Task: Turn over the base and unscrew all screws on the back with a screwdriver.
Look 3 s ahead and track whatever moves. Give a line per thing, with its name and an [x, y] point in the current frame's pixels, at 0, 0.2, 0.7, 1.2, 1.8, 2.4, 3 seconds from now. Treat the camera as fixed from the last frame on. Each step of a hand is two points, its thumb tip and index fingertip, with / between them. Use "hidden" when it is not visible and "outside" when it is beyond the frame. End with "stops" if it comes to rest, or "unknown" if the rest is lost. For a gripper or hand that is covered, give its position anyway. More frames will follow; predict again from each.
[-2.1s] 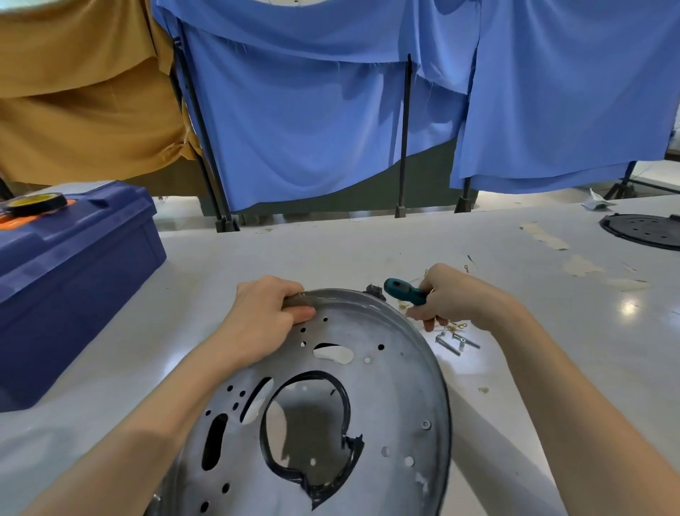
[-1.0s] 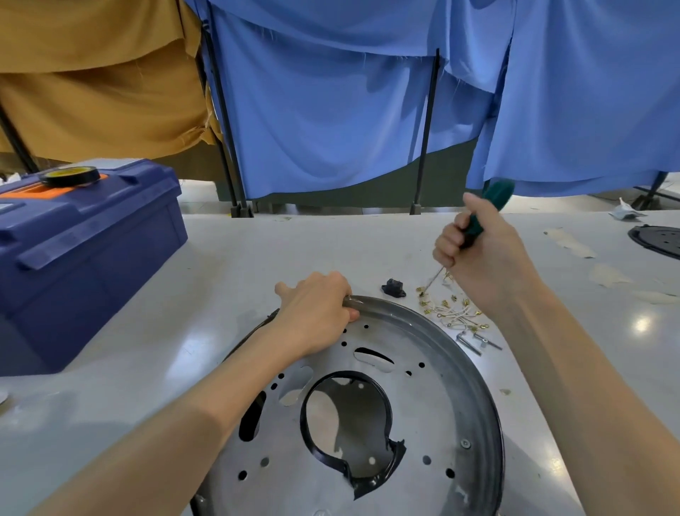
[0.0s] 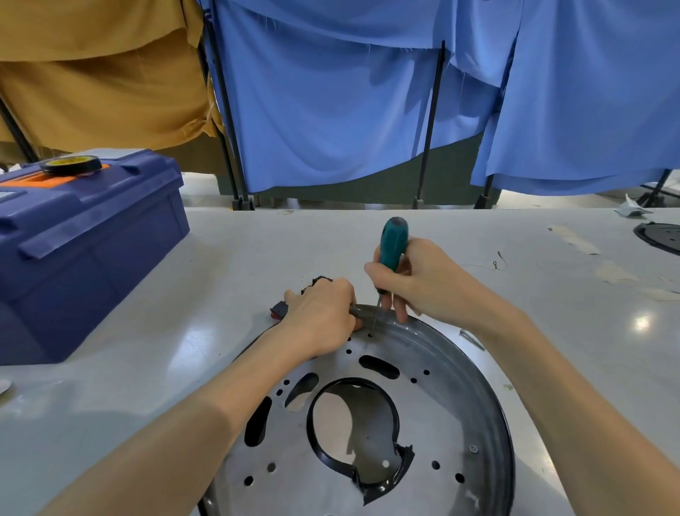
round gray metal cooker base: [357, 423] [357, 424] [359, 422] [357, 419] [364, 412] [366, 414] [368, 408]
teal-handled screwdriver: [388, 266] [379, 275] [376, 292] [389, 270] [379, 286] [389, 270] [388, 277]
left hand: [352, 311]/[348, 314] [359, 312]/[352, 299] [362, 311]/[351, 304] [355, 307]/[342, 309] [362, 292]/[354, 295] [360, 302]/[348, 307] [364, 297]/[352, 302]
right hand: [363, 266]/[377, 279] [352, 285]/[367, 259] [354, 283]/[360, 272] [371, 256]/[378, 243] [362, 285]/[365, 269] [363, 255]/[381, 241] [361, 267]/[377, 251]

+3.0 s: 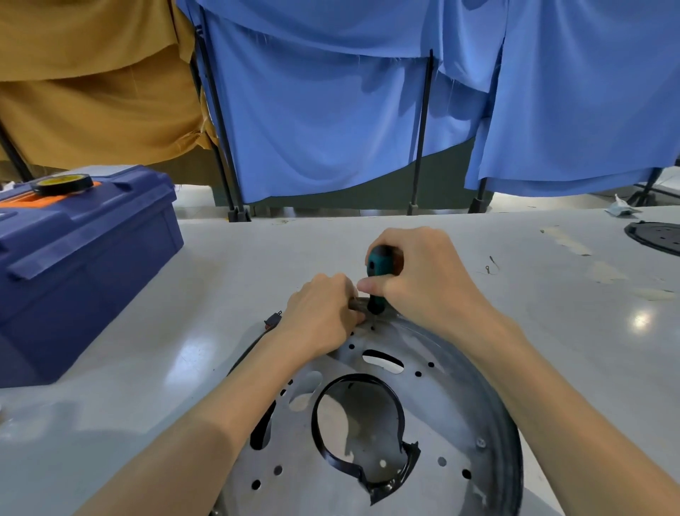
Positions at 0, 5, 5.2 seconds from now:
round gray metal cooker base: [363, 419] [395, 375] [398, 400]
teal-handled screwdriver: [378, 287] [449, 240] [518, 230]
left hand: [357, 307]/[344, 312] [331, 298]/[324, 313] [344, 299]/[330, 314]
right hand: [351, 278]/[367, 262] [430, 243]/[423, 260] [528, 164]/[515, 194]

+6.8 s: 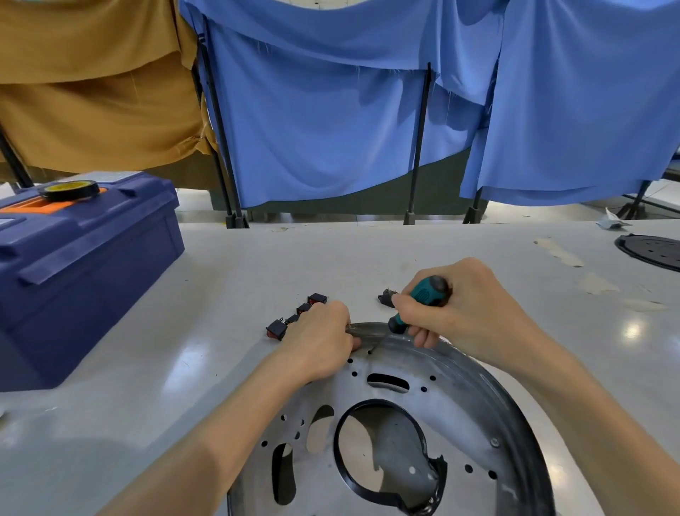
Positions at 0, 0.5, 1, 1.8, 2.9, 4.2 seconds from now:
round gray metal cooker base: [384, 436] [385, 439] [385, 438] [388, 438] [372, 425] [376, 428]
teal-handled screwdriver: [409, 312] [389, 312] [381, 309] [382, 302] [442, 262] [450, 289]
left hand: [353, 335]/[336, 343] [353, 338]/[338, 344] [350, 336]/[341, 340] [350, 325]/[342, 331] [330, 325]/[327, 334] [363, 334]/[357, 314]
right hand: [394, 295]/[403, 313] [376, 293]/[401, 314] [368, 293]/[390, 313] [366, 288]/[386, 306] [438, 232]/[447, 265] [441, 266]/[461, 284]

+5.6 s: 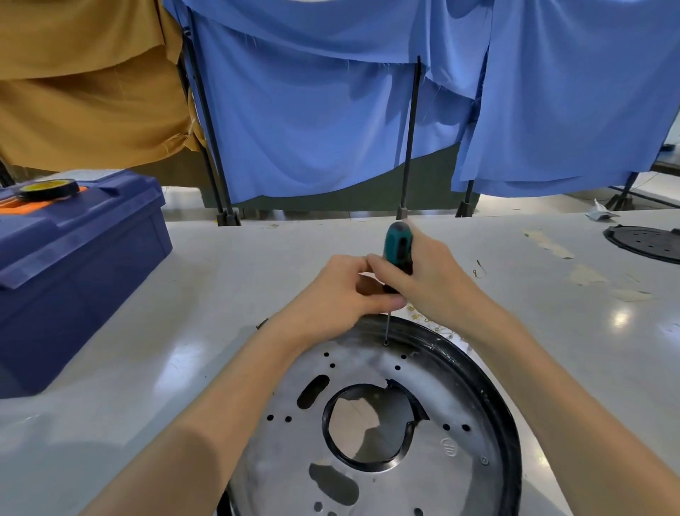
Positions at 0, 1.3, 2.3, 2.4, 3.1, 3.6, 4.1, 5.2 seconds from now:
left hand: [402, 302]/[405, 284] [390, 274]/[406, 268] [395, 288]/[397, 287] [399, 286]/[391, 289] [405, 288]/[393, 284] [388, 276]/[397, 266] [392, 285]/[392, 276] [397, 282]/[389, 277]
right hand: [365, 256]/[389, 255] [393, 242]/[381, 208] [361, 247]/[359, 226] [361, 246]/[360, 219] [355, 248]/[356, 229] [388, 247]/[366, 213] [368, 243]/[365, 224] [363, 247]/[365, 225]

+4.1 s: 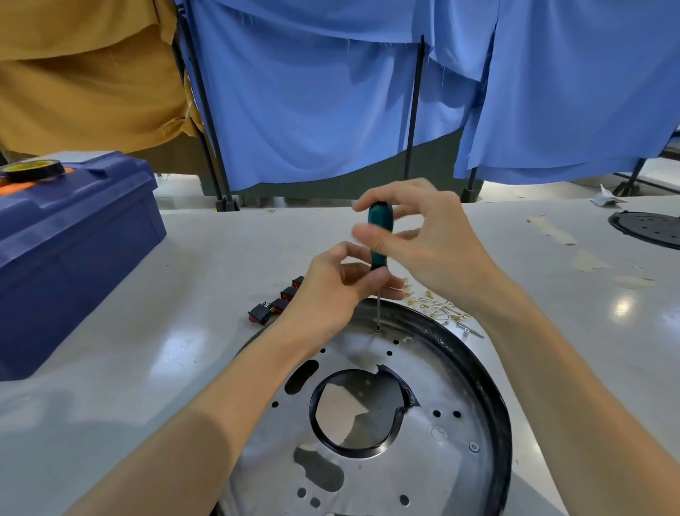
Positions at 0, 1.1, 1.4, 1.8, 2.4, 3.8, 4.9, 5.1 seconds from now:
left hand: [384, 268]/[385, 260] [389, 265]/[382, 260] [394, 267]/[384, 254] [399, 270]/[394, 263] [389, 267]/[388, 261] [397, 269]/[382, 264] [376, 261]/[394, 255] [396, 270]/[386, 263]
right hand: [358, 223]/[355, 203] [352, 228]/[355, 205] [351, 228]/[350, 208] [348, 233]/[350, 206] [361, 225]/[355, 202] [355, 224]/[355, 203] [380, 221]/[361, 191] [354, 222]/[356, 208]

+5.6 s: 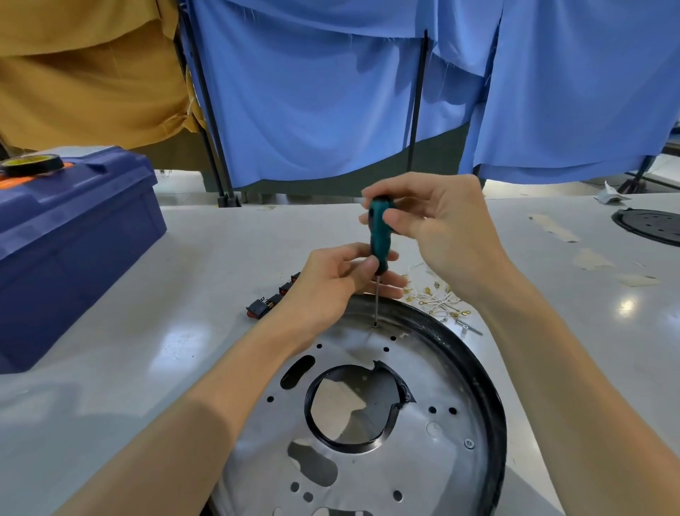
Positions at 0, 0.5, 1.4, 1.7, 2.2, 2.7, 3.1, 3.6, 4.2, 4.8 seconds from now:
teal-handled screwdriver: [379, 248] [377, 250] [374, 248] [375, 247] [380, 247] [374, 247] [372, 245] [375, 245] [441, 204] [401, 292]
left hand: [376, 260]/[390, 261] [389, 263]/[377, 257] [386, 268]/[384, 260] [384, 263]/[385, 262] [380, 262]/[391, 256] [384, 261]/[382, 255] [380, 260]/[386, 255] [376, 260]/[389, 256] [379, 294]/[373, 285] [373, 305]/[375, 313]
right hand: [384, 214]/[365, 190] [353, 219]/[354, 200] [358, 213]/[356, 196] [358, 216]/[355, 195] [371, 217]/[362, 185] [353, 221]/[351, 191] [371, 224]/[360, 183] [361, 220]/[355, 188] [434, 152]/[411, 139] [379, 304]/[373, 308]

